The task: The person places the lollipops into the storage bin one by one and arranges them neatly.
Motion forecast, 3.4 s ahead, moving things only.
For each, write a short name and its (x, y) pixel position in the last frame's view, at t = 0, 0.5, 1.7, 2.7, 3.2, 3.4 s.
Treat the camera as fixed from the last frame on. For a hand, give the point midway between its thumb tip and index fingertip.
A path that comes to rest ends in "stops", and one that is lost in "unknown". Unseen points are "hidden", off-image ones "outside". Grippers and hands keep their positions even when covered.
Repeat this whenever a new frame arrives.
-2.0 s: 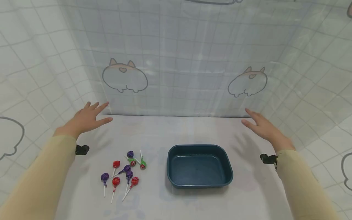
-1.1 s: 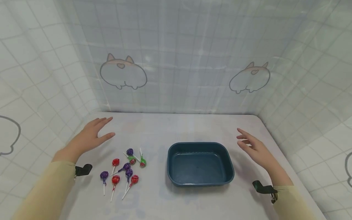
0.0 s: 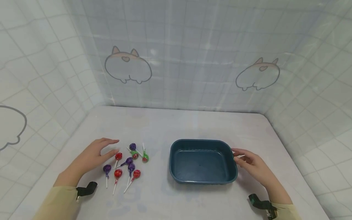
red lollipop: (118, 158) (118, 158) (119, 155) (168, 140) (187, 142) (194, 142)
left hand: (112, 148) (110, 151) (114, 154) (164, 140) (184, 142) (191, 142)

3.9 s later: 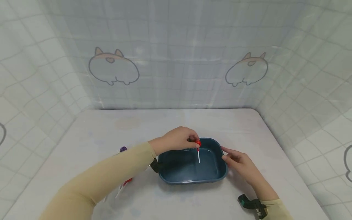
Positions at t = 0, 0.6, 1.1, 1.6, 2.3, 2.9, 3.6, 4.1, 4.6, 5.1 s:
red lollipop: (199, 145) (209, 151) (213, 157) (214, 161) stops
left hand: (194, 147) (204, 153) (208, 159) (208, 162) (211, 163) (210, 163) (204, 154) (189, 143) (167, 137) (141, 142)

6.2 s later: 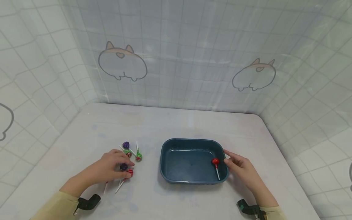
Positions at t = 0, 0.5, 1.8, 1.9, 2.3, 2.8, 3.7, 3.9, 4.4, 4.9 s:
red lollipop: (129, 174) (129, 172) (156, 147) (160, 146) (179, 145) (196, 146) (212, 148) (212, 151) (212, 158) (212, 159)
left hand: (126, 173) (125, 175) (152, 148) (156, 146) (175, 145) (192, 146) (207, 148) (208, 153) (207, 159) (207, 160)

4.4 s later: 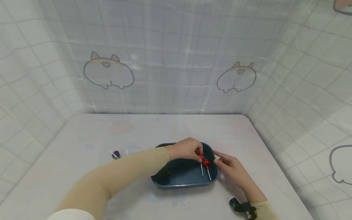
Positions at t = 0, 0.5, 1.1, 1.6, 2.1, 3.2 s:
left hand: (197, 160) (197, 162) (197, 162) (197, 161) (194, 154) (168, 145)

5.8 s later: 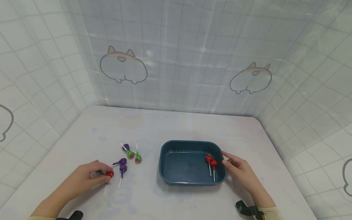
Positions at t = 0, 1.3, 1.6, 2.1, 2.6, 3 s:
red lollipop: (109, 175) (108, 171) (112, 165) (126, 153) (150, 148) (167, 147)
left hand: (105, 177) (104, 173) (107, 166) (121, 154) (145, 147) (163, 146)

